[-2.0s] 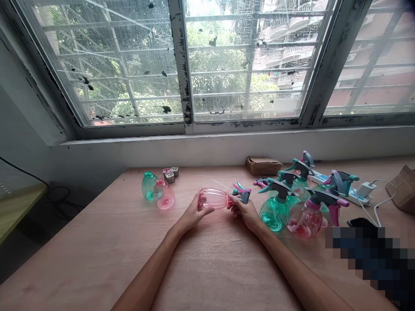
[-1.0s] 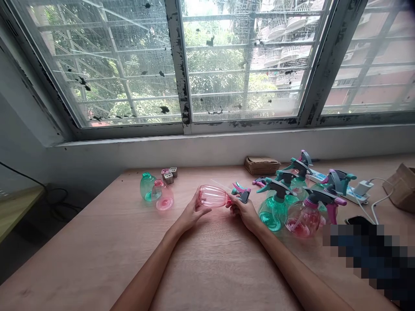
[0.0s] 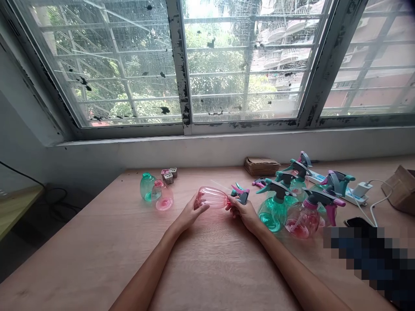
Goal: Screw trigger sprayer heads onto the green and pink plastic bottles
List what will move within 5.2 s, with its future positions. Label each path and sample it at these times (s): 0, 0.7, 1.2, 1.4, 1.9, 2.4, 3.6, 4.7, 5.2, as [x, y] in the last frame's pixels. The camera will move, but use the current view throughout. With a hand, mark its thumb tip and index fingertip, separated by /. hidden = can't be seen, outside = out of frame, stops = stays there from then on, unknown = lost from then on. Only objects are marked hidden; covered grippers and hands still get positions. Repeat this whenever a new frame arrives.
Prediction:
pink plastic bottle: [212, 198] [214, 196] [214, 197] [214, 198] [215, 196] [216, 194] [212, 204] [215, 204] [203, 196]
grey and pink sprayer head: hidden hidden hidden hidden hidden [236, 202] [239, 196] [242, 195] [220, 177]
left hand: [210, 205]/[207, 190] [210, 207]/[205, 187] [210, 207]/[207, 192] [206, 200]/[207, 198] [207, 202]/[208, 196] [206, 201]/[207, 194] [213, 217]/[206, 192] [217, 219]/[209, 193] [211, 206]/[199, 190]
right hand: [230, 197]/[230, 204] [231, 196]/[231, 203] [231, 196]/[232, 203] [230, 196]/[232, 203] [232, 195]/[232, 203] [233, 194]/[235, 201] [231, 196]/[230, 205] [235, 193]/[236, 204] [221, 212]/[226, 198]

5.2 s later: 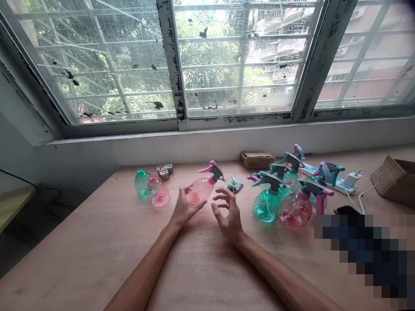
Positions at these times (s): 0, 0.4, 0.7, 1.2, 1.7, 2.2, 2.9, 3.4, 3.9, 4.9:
pink plastic bottle: [198, 192] [231, 194] [251, 195] [256, 199] stops
grey and pink sprayer head: [215, 172] [241, 171] [256, 170] stops
green plastic bottle: [143, 185] [143, 185] [143, 185] [143, 185] [143, 185] [143, 185] [143, 185] [143, 185] [127, 185] [185, 189]
grey and teal sprayer head: [235, 186] [235, 186] [235, 186] [235, 186] [235, 186] [235, 186] [214, 191] [201, 200] [207, 201] [224, 194]
grey and pink sprayer head: [254, 177] hidden hidden hidden hidden hidden [215, 180] stops
right hand: [215, 205]/[220, 192] [200, 227]/[190, 228] [204, 219]/[196, 219] [217, 199]/[212, 198] [217, 199]/[213, 197] [222, 196]/[217, 195] [213, 189]/[213, 180] [197, 200]/[195, 189] [204, 196]/[202, 194] [226, 185]/[225, 185]

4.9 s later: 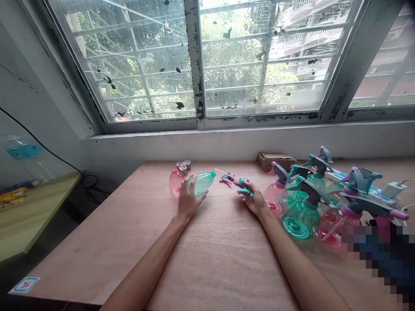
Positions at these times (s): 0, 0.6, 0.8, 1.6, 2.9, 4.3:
green plastic bottle: [203, 183] [207, 186] [211, 185] [215, 185] stops
grey and teal sprayer head: [245, 188] [236, 191] [235, 193] [236, 194] stops
left hand: [206, 190]/[198, 174] [209, 195]/[200, 174] [213, 195]/[203, 172] [215, 195]/[207, 173] [215, 195]/[211, 180] [216, 197]/[213, 181]
right hand: [243, 182]/[242, 183] [231, 189]/[230, 186] [229, 191]/[231, 186] stops

